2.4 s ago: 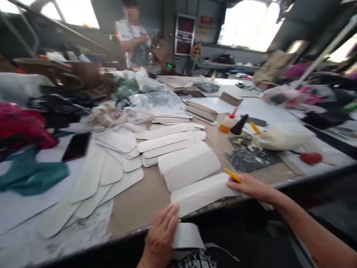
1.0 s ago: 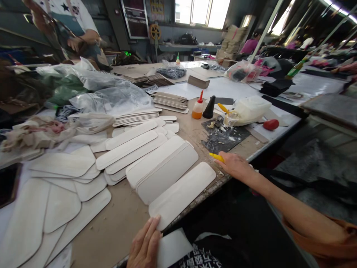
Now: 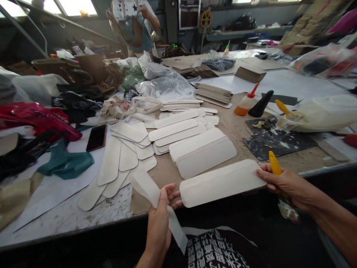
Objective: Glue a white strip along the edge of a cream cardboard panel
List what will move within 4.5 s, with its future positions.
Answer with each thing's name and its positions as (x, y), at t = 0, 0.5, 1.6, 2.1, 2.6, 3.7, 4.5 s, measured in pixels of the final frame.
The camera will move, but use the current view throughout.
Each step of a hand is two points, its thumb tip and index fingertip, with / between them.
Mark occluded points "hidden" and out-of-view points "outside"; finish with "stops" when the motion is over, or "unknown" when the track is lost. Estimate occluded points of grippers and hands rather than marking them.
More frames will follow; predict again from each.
yellow-handled glue brush: (278, 175) (275, 174) (250, 181) (249, 183) (249, 181) (241, 180) (240, 187)
cream cardboard panel: (222, 183) (217, 180) (197, 189) (197, 191) (201, 186) (196, 187) (196, 189)
bunch of white strips: (159, 203) (162, 198) (149, 195) (153, 193) (157, 193) (147, 206) (149, 200)
single white strip: (222, 187) (217, 184) (198, 193) (197, 194) (201, 190) (196, 190) (196, 192)
left hand: (165, 187)/(172, 186) (167, 187)/(171, 184) (161, 190)/(162, 192) (157, 190)/(160, 192) (158, 191)/(164, 192) (155, 191)/(159, 186) (154, 191)/(156, 186)
right hand: (253, 169)/(260, 176) (254, 167)/(258, 175) (235, 174)/(239, 186) (235, 175)/(236, 186) (233, 175)/(233, 182) (224, 177)/(228, 185) (224, 181)/(226, 187)

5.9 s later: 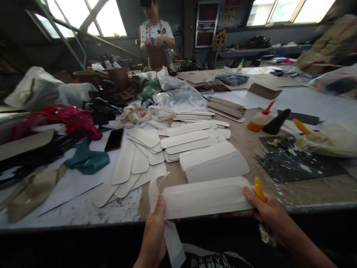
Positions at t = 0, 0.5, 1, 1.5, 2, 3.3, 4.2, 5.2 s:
yellow-handled glue brush: (261, 197) (259, 193) (258, 193) (268, 195) (274, 198) (281, 189) (208, 204) (213, 209)
cream cardboard panel: (206, 197) (209, 196) (205, 198) (212, 195) (216, 199) stops
bunch of white strips: (159, 203) (159, 196) (161, 193) (166, 186) (171, 193) (182, 198) (208, 239) (205, 240)
single white strip: (206, 201) (209, 199) (205, 201) (212, 199) (217, 203) (218, 202) hidden hidden
left hand: (165, 194)/(169, 197) (169, 192)/(170, 199) (172, 192)/(171, 194) (183, 191)/(180, 191) (183, 194)/(184, 195) (174, 204)/(176, 194) (194, 221)/(198, 215) (193, 222)/(196, 215)
right hand: (241, 187)/(244, 202) (237, 185)/(240, 195) (241, 184)/(245, 199) (248, 185)/(252, 198) (250, 190)/(257, 199) (270, 183)/(270, 189) (209, 202)/(203, 202) (208, 204)/(204, 206)

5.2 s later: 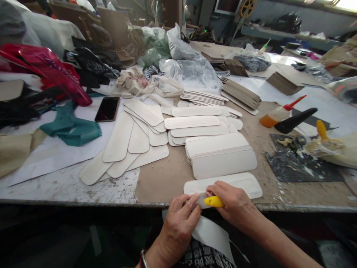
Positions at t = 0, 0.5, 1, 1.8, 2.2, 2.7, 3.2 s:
yellow-handled glue brush: (219, 202) (204, 199) (199, 191) (259, 202) (264, 202) (270, 193) (283, 193)
cream cardboard panel: (223, 188) (223, 188) (223, 188) (223, 188) (223, 188) (229, 192) (233, 197)
bunch of white strips: (211, 233) (206, 226) (205, 225) (204, 224) (207, 225) (182, 198) (169, 199)
single white strip: (202, 201) hidden hidden (222, 191) (221, 192) (227, 191) (230, 195)
right hand: (214, 195)/(208, 196) (206, 188)/(202, 194) (209, 183)/(201, 186) (256, 199)/(247, 193) (264, 199)/(252, 184) (265, 190)/(258, 182) (262, 186)/(270, 198)

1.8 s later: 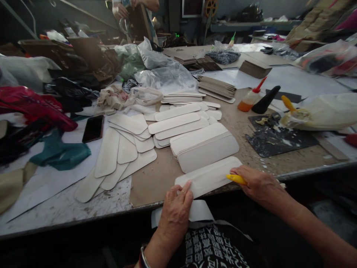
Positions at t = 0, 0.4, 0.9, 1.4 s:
yellow-handled glue brush: (242, 180) (248, 179) (253, 170) (259, 166)
bunch of white strips: (196, 211) (200, 212) (172, 193) (158, 196)
left hand: (186, 199)/(192, 195) (181, 201)/(191, 194) (168, 195)/(169, 187) (166, 186)/(169, 186)
right hand: (239, 178)/(231, 175) (248, 176)/(235, 166) (248, 168)/(242, 163) (240, 165)/(251, 174)

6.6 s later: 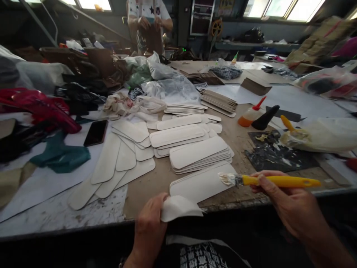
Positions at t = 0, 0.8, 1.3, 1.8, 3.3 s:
yellow-handled glue brush: (271, 181) (226, 188) (250, 178) (201, 217) (247, 189)
bunch of white strips: (180, 208) (174, 232) (177, 232) (179, 233) hidden
left hand: (162, 203)/(167, 195) (166, 222)/(175, 210) unknown
right hand: (258, 177)/(255, 174) (217, 187)/(217, 186) (245, 177)/(242, 175) (196, 214)/(187, 208) (240, 187)/(237, 182)

